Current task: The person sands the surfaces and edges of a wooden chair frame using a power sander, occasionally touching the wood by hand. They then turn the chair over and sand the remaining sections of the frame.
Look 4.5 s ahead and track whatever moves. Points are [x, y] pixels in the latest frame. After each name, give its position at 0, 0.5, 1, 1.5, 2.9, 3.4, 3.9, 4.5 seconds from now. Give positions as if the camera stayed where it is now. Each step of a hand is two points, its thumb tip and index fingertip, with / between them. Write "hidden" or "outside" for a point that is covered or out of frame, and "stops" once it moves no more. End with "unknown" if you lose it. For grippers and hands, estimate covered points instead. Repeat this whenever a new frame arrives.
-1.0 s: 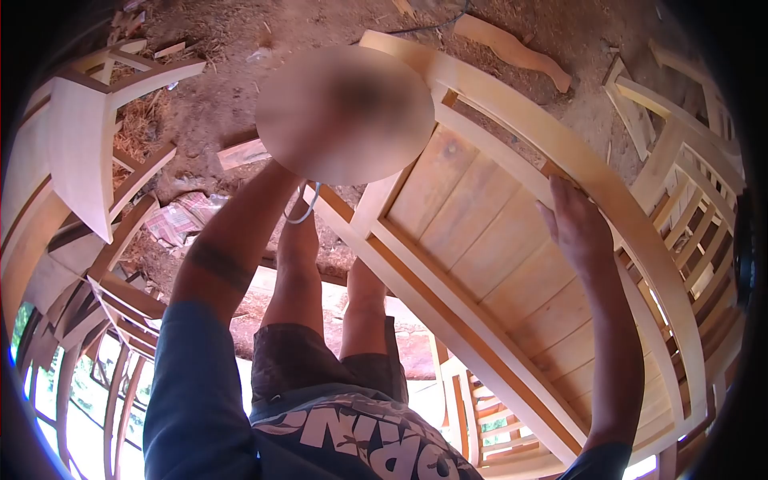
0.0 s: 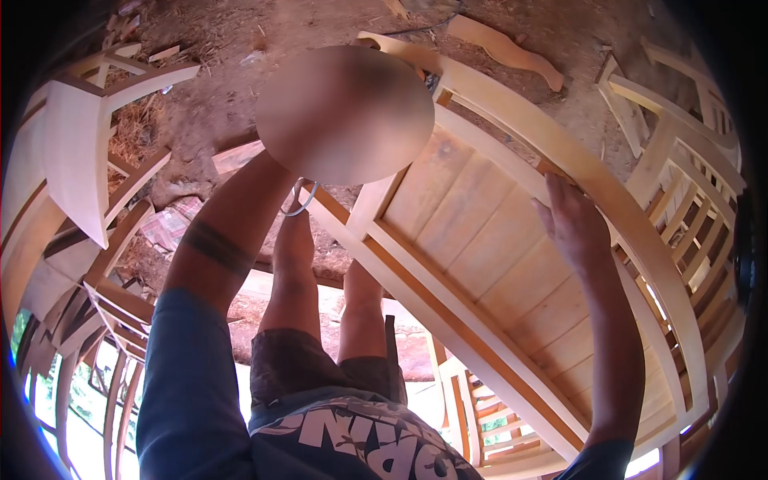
orange and grey power sander: [386, 82] [354, 192] [368, 160] [393, 98] [357, 33] [409, 31] [359, 25] [354, 33]
left hand: [383, 95]/[374, 48] [343, 207]/[335, 168] [359, 175]/[350, 131] [381, 107]/[371, 59] [351, 31]/outside [402, 37]/outside [353, 25]/outside [349, 33]/outside

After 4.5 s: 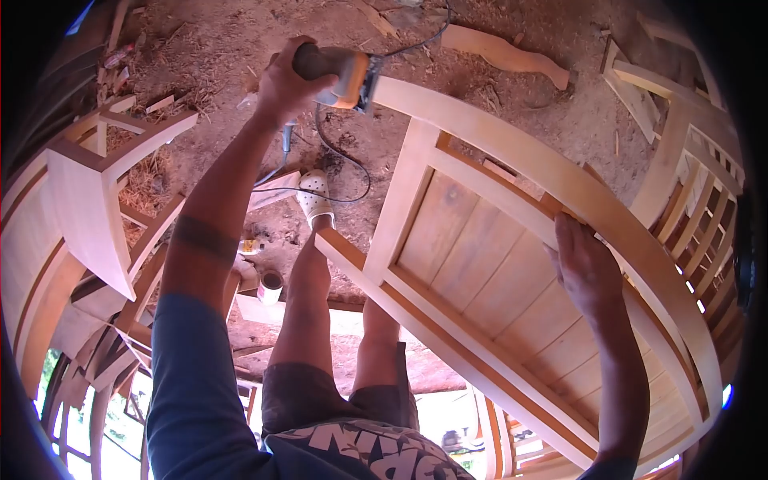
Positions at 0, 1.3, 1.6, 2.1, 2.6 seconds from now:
orange and grey power sander: [337, 77] [379, 83] [333, 75] [429, 88] [424, 88]
left hand: [332, 78]/[315, 41] [368, 93]/[349, 45] [328, 76]/[306, 41] [418, 97]/[408, 41] [413, 100]/[400, 44]

